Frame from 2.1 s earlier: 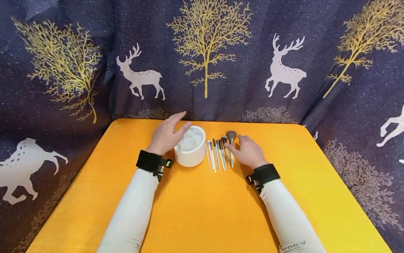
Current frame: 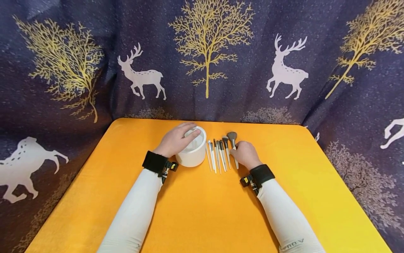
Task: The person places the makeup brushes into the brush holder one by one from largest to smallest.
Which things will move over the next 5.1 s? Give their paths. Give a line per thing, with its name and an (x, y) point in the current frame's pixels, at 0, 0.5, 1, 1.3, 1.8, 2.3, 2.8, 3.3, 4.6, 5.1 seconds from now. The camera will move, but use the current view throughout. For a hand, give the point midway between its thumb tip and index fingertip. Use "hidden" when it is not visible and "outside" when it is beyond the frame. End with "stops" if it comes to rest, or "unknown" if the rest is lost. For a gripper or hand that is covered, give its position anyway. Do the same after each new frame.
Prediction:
large powder brush with white handle: (234, 149) (236, 148) (235, 148) (235, 146) (234, 142) (232, 139) (229, 136) (223, 132) (220, 125) (221, 121)
right hand: (232, 153) (233, 152) (233, 151) (233, 147) (232, 141) (230, 139) (226, 137) (222, 132) (220, 125) (220, 122)

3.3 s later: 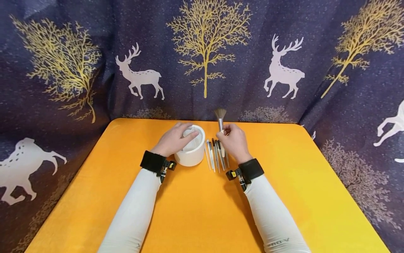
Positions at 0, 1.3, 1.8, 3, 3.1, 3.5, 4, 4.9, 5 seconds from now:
large powder brush with white handle: (222, 131) (219, 124) (219, 121) (212, 121) (212, 121) (209, 123) (206, 125) (202, 133) (202, 133)
right hand: (221, 131) (219, 124) (219, 121) (210, 123) (209, 124) (207, 126) (204, 127) (215, 127) (217, 127)

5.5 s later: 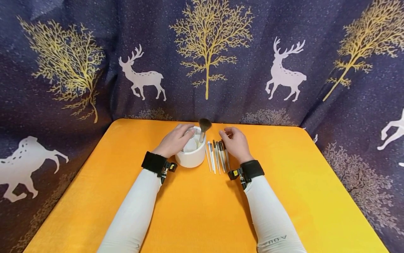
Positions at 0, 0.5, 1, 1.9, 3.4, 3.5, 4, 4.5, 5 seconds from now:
right hand: (222, 131) (224, 134) (225, 137) (226, 143) (228, 151) stops

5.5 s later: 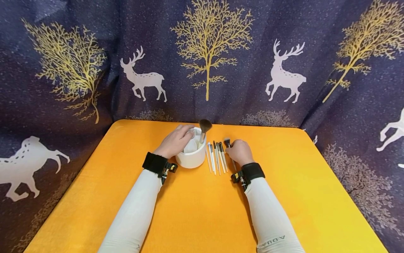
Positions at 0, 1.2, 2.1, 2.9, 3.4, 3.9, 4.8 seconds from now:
medium angled brush with dark ferrule: (231, 153) (229, 139) (228, 131) (225, 125) (222, 124) (219, 123) (214, 124)
right hand: (228, 152) (229, 134) (227, 126) (226, 122) (223, 121) (220, 120) (214, 122)

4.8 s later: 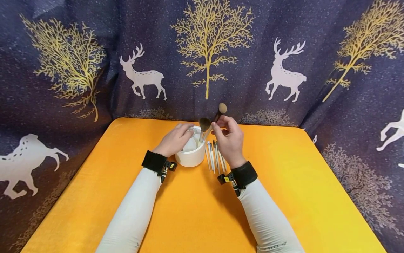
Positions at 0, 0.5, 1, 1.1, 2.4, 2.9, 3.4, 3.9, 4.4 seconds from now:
medium angled brush with dark ferrule: (213, 123) (209, 126) (206, 127) (206, 128) (201, 140) stops
right hand: (214, 121) (209, 124) (207, 126) (207, 126) (215, 120) (219, 120) (221, 122) (223, 125) (222, 129)

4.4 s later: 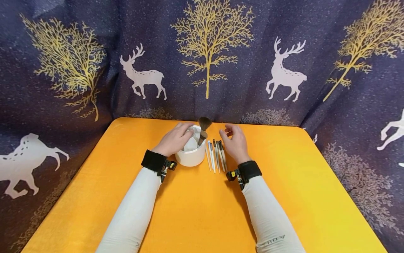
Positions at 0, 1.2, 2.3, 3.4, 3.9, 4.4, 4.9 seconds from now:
large powder brush with white handle: (203, 130) (201, 130) (200, 128) (196, 126) (194, 125) (190, 125) (190, 124)
medium angled brush with dark ferrule: (201, 140) (203, 137) (204, 134) (203, 129) (202, 128) (199, 125) (199, 125)
right hand: (223, 128) (221, 138) (219, 145) (221, 148) (220, 150) stops

